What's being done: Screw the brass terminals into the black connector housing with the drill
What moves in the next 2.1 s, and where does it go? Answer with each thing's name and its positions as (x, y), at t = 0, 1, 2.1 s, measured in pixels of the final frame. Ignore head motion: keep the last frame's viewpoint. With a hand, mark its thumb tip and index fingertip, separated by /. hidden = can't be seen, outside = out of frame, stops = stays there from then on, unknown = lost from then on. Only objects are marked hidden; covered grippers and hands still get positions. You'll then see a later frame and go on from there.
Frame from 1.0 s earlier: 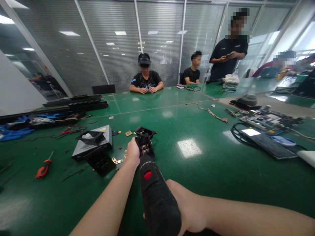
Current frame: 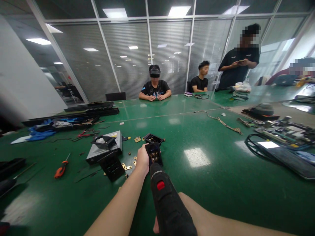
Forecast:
right hand: outside/(157, 229) outside outside

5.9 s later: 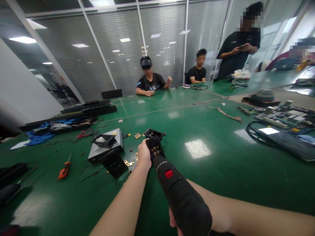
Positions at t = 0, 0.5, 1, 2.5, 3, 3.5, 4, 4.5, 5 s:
black cordless drill with red switch: (181, 193) (180, 194) (172, 199) (175, 197) (174, 197) stops
right hand: outside/(173, 225) outside/(185, 214) outside/(182, 220) outside/(182, 220) outside/(183, 223) outside/(180, 222) outside/(179, 225) outside/(177, 224) outside/(180, 225)

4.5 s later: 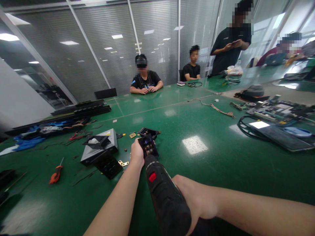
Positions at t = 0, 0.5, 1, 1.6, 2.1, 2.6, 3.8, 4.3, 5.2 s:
black cordless drill with red switch: (163, 197) (164, 196) (164, 197) (163, 197) (164, 196) (164, 196) (165, 196) (167, 195) (171, 190)
right hand: outside/(169, 221) outside/(172, 221) outside/(171, 221) outside/(172, 220) outside/(173, 218) outside/(172, 218) outside/(173, 219) outside/(172, 218) outside/(165, 213)

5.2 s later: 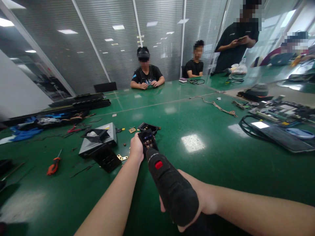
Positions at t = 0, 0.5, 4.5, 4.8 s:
right hand: outside/(163, 208) outside/(163, 208) outside/(168, 215) outside/(170, 213)

